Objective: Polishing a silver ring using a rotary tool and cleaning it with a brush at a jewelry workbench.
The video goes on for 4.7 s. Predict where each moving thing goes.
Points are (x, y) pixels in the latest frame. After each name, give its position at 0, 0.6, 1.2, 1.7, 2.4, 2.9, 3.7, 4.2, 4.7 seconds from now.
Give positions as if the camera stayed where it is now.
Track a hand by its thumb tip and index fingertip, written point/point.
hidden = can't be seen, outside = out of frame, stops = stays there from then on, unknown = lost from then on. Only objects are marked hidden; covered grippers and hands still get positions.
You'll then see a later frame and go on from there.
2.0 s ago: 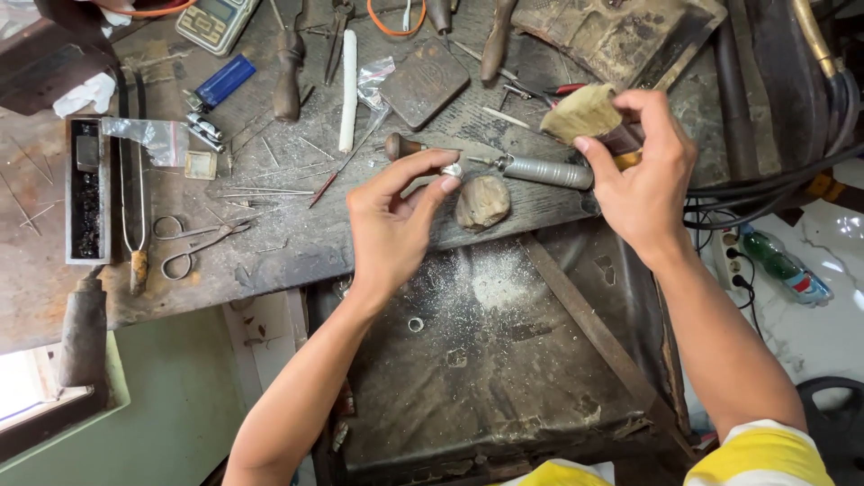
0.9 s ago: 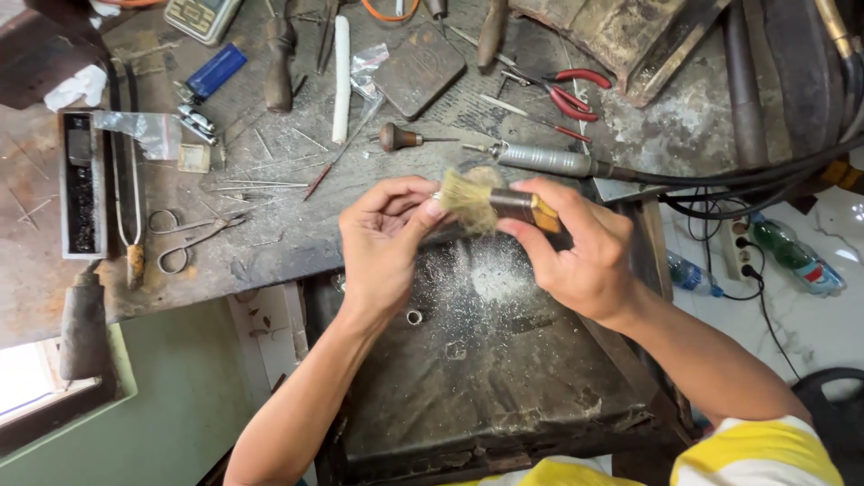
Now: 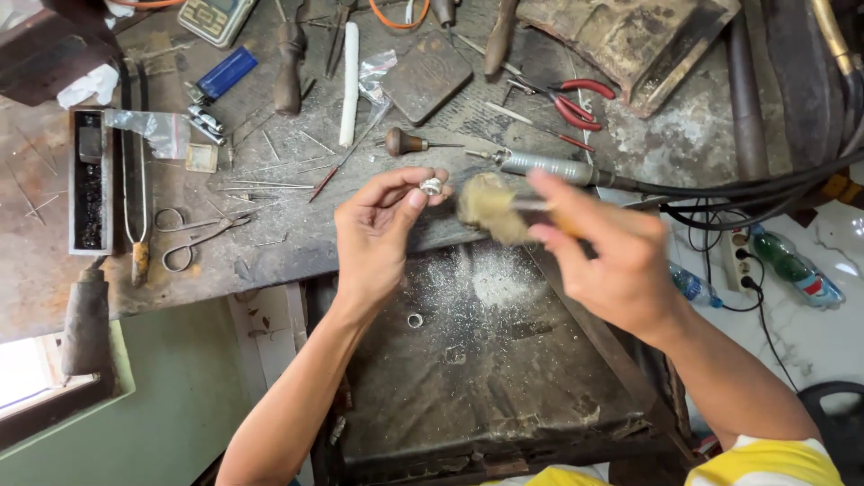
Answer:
silver ring: (431, 186) (450, 201) (452, 193) (448, 189) (449, 174) (445, 151) (462, 143) stops
wide bristle brush with yellow handle: (516, 209) (498, 194) (501, 195) (508, 196) (600, 66) (611, 97) stops
left hand: (429, 194)/(434, 175) (449, 201)/(436, 168) (458, 203)/(447, 173) (453, 202)/(443, 173) (450, 194)/(444, 159) (446, 164)/(439, 133) (467, 159)/(457, 98) (473, 160)/(471, 122) (470, 159)/(473, 132)
right hand: (538, 221)/(548, 173) (523, 212)/(549, 179) (529, 215)/(541, 184) (542, 198)/(549, 177) (621, 96)/(686, 40) (535, 173)/(537, 151) (551, 171)/(535, 142) (554, 176)/(543, 147) (549, 174)/(546, 145)

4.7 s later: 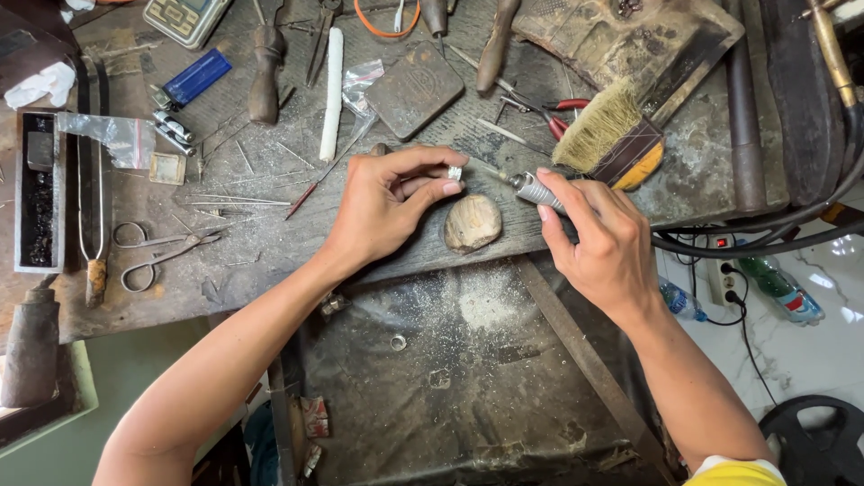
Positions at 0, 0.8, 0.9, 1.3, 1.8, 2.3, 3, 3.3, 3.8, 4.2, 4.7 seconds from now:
silver ring: (455, 173) (456, 172) (462, 175) (486, 165) (489, 171) stops
rotary tool handpiece: (548, 197) (549, 196) (548, 194) (568, 187) (562, 194) (563, 192) stops
left hand: (461, 185)/(465, 157) (458, 177)/(465, 152) (462, 180)/(469, 159) (481, 169)/(494, 149) (484, 182)/(497, 155) (481, 181)/(500, 161) (481, 182)/(498, 164) (482, 182)/(498, 164) (481, 178)/(499, 156) (483, 177)/(502, 160) (484, 176)/(505, 161)

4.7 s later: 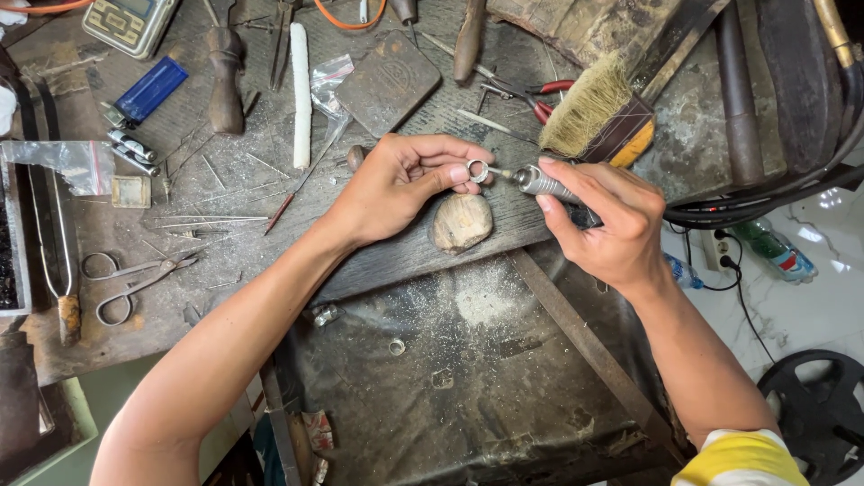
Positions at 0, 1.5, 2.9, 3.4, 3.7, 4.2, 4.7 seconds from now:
left hand: (469, 173)/(489, 156) (470, 180)/(489, 150) (469, 184)/(478, 158) (471, 178)/(483, 142) (473, 181)/(475, 140) (473, 174)/(483, 145) (468, 181)/(484, 151)

